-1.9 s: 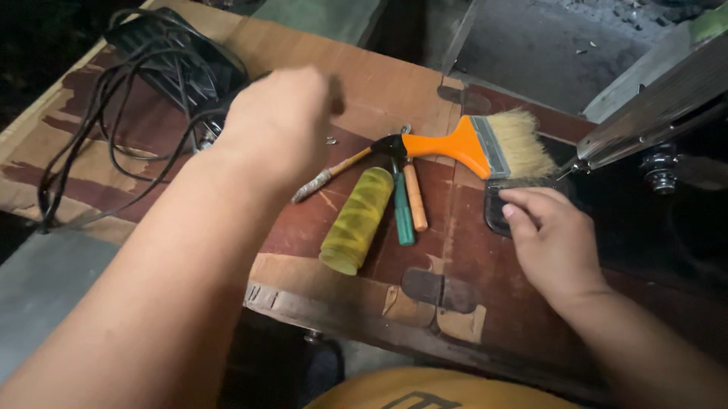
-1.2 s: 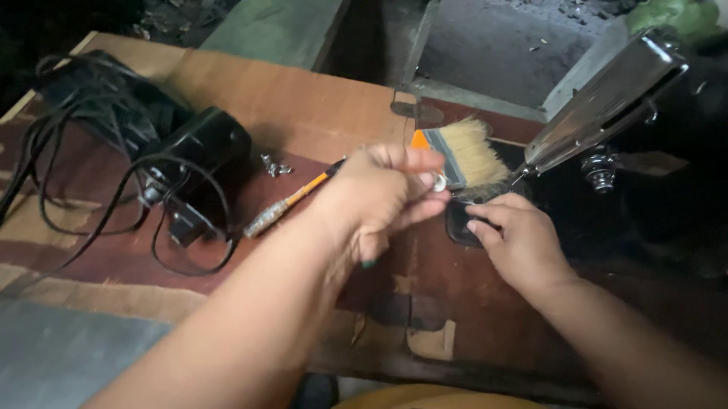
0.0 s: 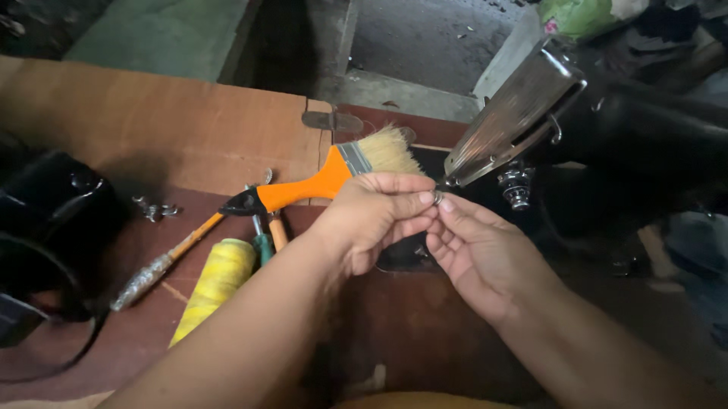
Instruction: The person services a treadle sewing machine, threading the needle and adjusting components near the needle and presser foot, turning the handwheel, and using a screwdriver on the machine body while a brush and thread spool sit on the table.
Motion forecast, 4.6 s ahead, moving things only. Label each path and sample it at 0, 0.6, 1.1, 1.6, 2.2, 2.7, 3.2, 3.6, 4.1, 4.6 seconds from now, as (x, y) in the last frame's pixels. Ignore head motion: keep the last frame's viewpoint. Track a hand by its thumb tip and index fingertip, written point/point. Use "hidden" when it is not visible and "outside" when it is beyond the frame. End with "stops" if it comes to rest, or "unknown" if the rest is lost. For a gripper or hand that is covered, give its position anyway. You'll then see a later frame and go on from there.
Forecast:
small metal screw: (438, 199) (451, 182) (455, 181) (456, 171) hidden hidden hidden hidden (435, 209) (444, 187)
round-headed chrome thumb screw: (436, 197) (446, 181) (450, 178) hidden hidden hidden hidden hidden hidden hidden
left hand: (426, 194)/(431, 186) (453, 188)/(455, 173) (458, 185)/(458, 170) (453, 172)/(454, 158) (454, 171)/(457, 161) (386, 248)/(392, 240) (354, 246)/(365, 237) (330, 250)/(356, 219) (432, 214)/(430, 204) (439, 191)/(439, 189)
right hand: (447, 201)/(433, 194) (455, 185)/(443, 181) (459, 187)/(448, 179) (460, 185)/(451, 180) (467, 199)/(457, 194) (417, 257)/(421, 234) (416, 258)/(414, 241) (428, 231)/(435, 221) (443, 217)/(440, 208) (455, 204)/(452, 196)

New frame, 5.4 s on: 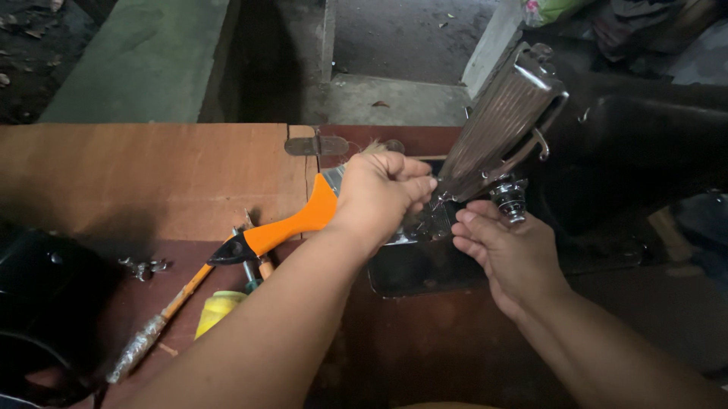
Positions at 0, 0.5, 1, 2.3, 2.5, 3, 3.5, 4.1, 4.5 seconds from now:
small metal screw: (437, 181) (443, 181) (441, 177) (443, 166) (442, 167) (443, 172) stops
left hand: (433, 180)/(432, 174) (436, 180)/(435, 174) (438, 177)/(435, 173) (443, 169)/(443, 171) (443, 167)/(443, 168) (444, 173)/(443, 168) (444, 176)/(445, 170) (440, 171)/(434, 188) (436, 177)/(433, 179)
right hand: (469, 214)/(470, 208) (468, 212)/(468, 205) (462, 208)/(459, 205) (485, 127)/(487, 54) (493, 127)/(489, 91) (493, 126)/(491, 91) (495, 122)/(491, 95) (491, 125)/(492, 92) (491, 123)/(489, 89)

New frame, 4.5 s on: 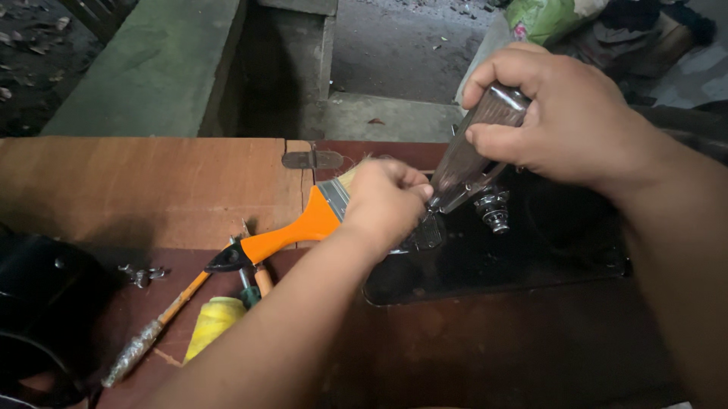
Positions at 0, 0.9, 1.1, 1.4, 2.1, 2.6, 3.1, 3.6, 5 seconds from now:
left hand: (427, 190)/(424, 192) (424, 192)/(425, 186) (426, 192)/(428, 187) (422, 200)/(425, 196) (430, 182)/(433, 186) (423, 202)/(444, 183) (433, 189)/(425, 197) (426, 175)/(431, 198) (435, 187)/(436, 195)

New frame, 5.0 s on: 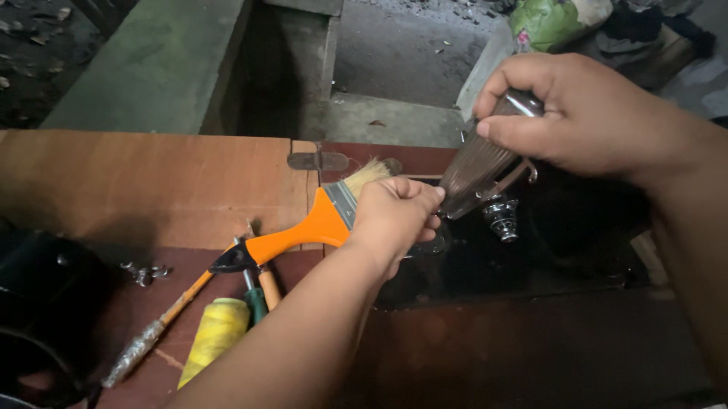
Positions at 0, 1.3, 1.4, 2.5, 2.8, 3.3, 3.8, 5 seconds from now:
left hand: (441, 192)/(441, 200) (438, 205)/(436, 197) (435, 207)/(436, 201) (425, 199)/(424, 191) (432, 198)/(430, 186) (440, 198)/(442, 195) (429, 194)/(432, 190) (437, 197)/(440, 186)
right hand: (488, 133)/(482, 124) (485, 134)/(483, 126) (486, 134)/(482, 125) (479, 138)/(483, 116) (472, 138)/(479, 112) (476, 135)/(484, 111) stops

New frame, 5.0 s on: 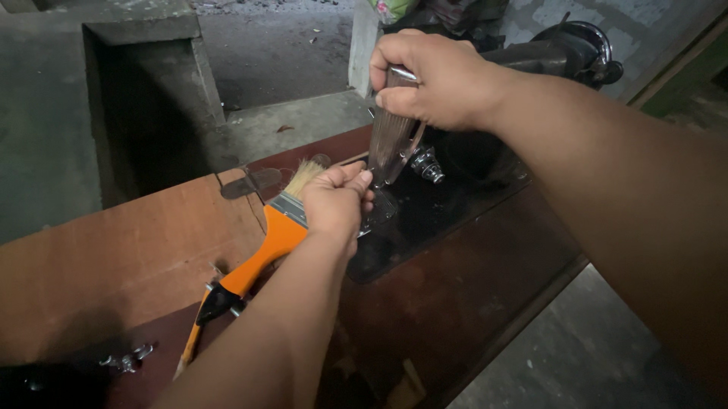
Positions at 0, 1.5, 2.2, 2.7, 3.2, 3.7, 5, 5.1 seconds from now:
right hand: (383, 106)/(382, 86) (397, 198)/(391, 197) (381, 182)/(379, 181) stops

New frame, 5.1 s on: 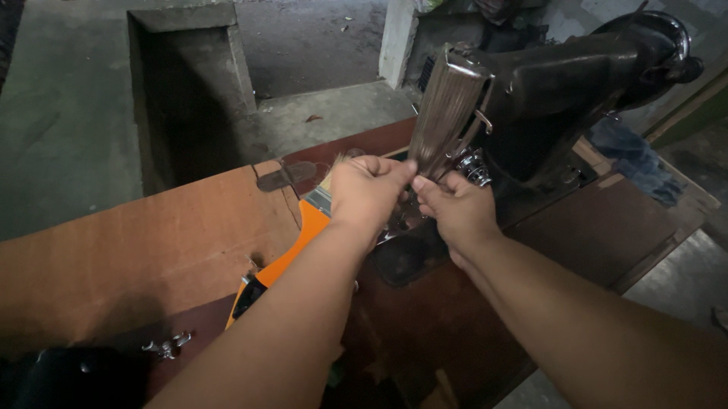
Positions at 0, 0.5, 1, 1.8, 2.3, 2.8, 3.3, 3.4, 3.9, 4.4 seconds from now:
small metal screw: (411, 172) (410, 175) (410, 175) (408, 174) (411, 170) hidden hidden hidden (396, 163) (398, 178)
left hand: (412, 165)/(409, 173) (412, 167)/(410, 179) (406, 179)/(402, 166) (402, 179)/(403, 163) (412, 172)/(405, 166) (415, 178)/(410, 171) (410, 166)/(410, 171) (418, 160)/(411, 176) (390, 156)/(392, 172) (392, 177)/(395, 180)

